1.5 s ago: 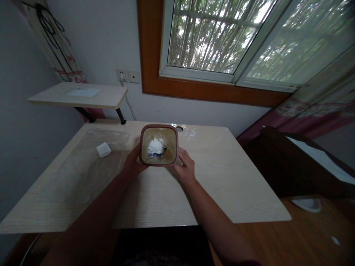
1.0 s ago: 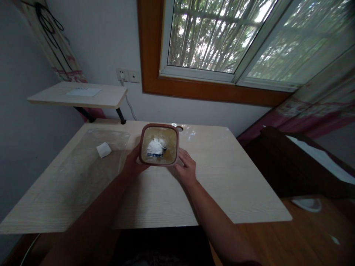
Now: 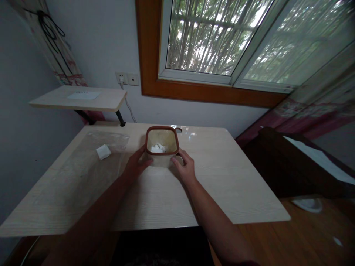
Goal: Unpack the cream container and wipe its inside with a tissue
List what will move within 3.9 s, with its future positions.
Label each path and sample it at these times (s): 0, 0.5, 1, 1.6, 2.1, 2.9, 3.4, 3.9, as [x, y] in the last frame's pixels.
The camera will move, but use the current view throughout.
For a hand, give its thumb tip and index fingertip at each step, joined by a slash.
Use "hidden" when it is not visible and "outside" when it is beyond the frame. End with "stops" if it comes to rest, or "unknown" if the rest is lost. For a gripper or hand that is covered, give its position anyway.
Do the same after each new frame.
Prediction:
left hand: [152, 160]/[148, 146] [151, 159]/[148, 145] [146, 157]/[147, 148] [144, 155]/[144, 153] [145, 155]/[145, 156] stops
right hand: [173, 159]/[173, 148] [175, 158]/[175, 147] [185, 151]/[182, 144] [186, 151]/[183, 146] [184, 155]/[183, 150] [148, 154]/[151, 153] [149, 154]/[150, 153] [154, 147]/[153, 148]

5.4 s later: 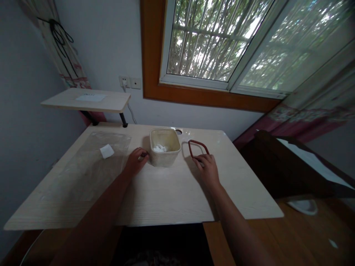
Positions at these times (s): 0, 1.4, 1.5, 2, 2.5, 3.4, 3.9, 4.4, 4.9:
brown square rim ring: [199, 151] [196, 156] [196, 156] [207, 162] [203, 157] [200, 157] [199, 157] [200, 157] [205, 161]
right hand: [195, 160]/[193, 159] [198, 166]/[196, 160] [197, 168]/[194, 161] [197, 165]/[195, 158] [197, 169]/[195, 159] [195, 167]/[191, 159] [198, 168]/[195, 158] [197, 168]/[194, 157] [194, 165]/[193, 157]

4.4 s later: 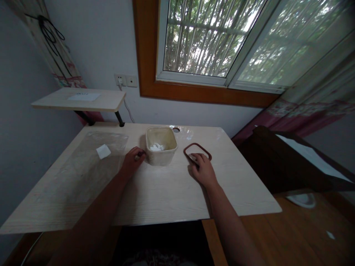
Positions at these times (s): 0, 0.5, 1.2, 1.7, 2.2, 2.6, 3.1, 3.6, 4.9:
brown square rim ring: [197, 154] [203, 159] stops
left hand: [145, 155]/[144, 156] [145, 155]/[144, 156] [144, 154]/[144, 155] [141, 152]/[141, 154] [142, 153]/[141, 148] [142, 155]/[141, 149] [140, 152]/[139, 147] [139, 149]/[137, 145] [136, 144]/[133, 141]
right hand: [194, 166]/[191, 154] [192, 163]/[191, 155] [192, 164]/[188, 157] [190, 164]/[186, 159] [176, 159]/[174, 151] [173, 154]/[172, 149] [173, 153]/[174, 147] [177, 149]/[177, 143] [184, 143]/[186, 141]

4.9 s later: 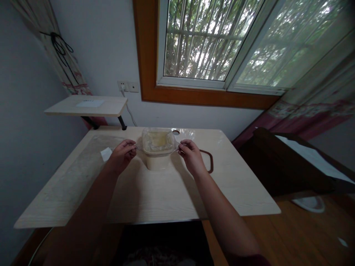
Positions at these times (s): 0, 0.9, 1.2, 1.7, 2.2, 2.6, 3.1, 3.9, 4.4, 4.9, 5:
left hand: [136, 146]/[134, 144] [141, 159]/[141, 157] [139, 161]/[137, 159] [140, 159]/[139, 157] [136, 152]/[136, 149] [134, 145]/[135, 150] [142, 149]/[138, 155] [141, 138]/[139, 141] [138, 133]/[137, 136] [130, 135]/[130, 137] [130, 136]/[129, 138]
right hand: [181, 145]/[182, 143] [175, 157]/[175, 156] [179, 157]/[177, 157] [179, 154]/[176, 154] [180, 148]/[179, 149] [177, 144]/[176, 144] [173, 145]/[172, 138] [173, 135]/[172, 130] [176, 131]/[175, 128] [181, 133]/[181, 130] [182, 134]/[182, 131]

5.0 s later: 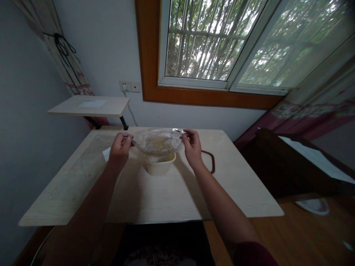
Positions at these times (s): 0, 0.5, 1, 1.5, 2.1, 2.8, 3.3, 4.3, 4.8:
clear plastic liner bag with scraps: [159, 142] [159, 146] [159, 146] [160, 148] [159, 148] [160, 144] [162, 145] [160, 136] [152, 132]
left hand: [132, 137]/[132, 138] [132, 143]/[132, 144] [137, 144]/[137, 145] [135, 143]/[135, 144] [145, 152]/[146, 151] [134, 143]/[134, 143] [135, 153]/[144, 149] [135, 128]/[132, 132] [126, 131]/[122, 134]
right hand: [184, 135]/[184, 132] [185, 141]/[183, 137] [173, 136]/[172, 131] [179, 136]/[177, 135] [161, 141]/[157, 134] [186, 136]/[187, 134] [188, 137]/[192, 130] [193, 127]/[194, 127] [171, 127]/[175, 111]

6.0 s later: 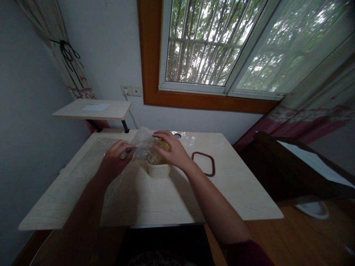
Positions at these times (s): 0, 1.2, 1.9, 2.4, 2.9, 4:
cream plastic container: [160, 161] [157, 162] [159, 160] [169, 155] [181, 149] [187, 146]
clear plastic liner bag with scraps: [146, 146] [148, 154] [140, 151] [138, 141] hidden [155, 164]
left hand: [134, 152]/[137, 149] [134, 155]/[134, 155] [119, 153]/[121, 148] [114, 145]/[112, 145] unknown
right hand: [154, 147]/[150, 138] [163, 170]/[165, 162] [169, 164]/[169, 162] [181, 159]/[180, 156] [191, 154]/[190, 152] [160, 179]/[171, 148]

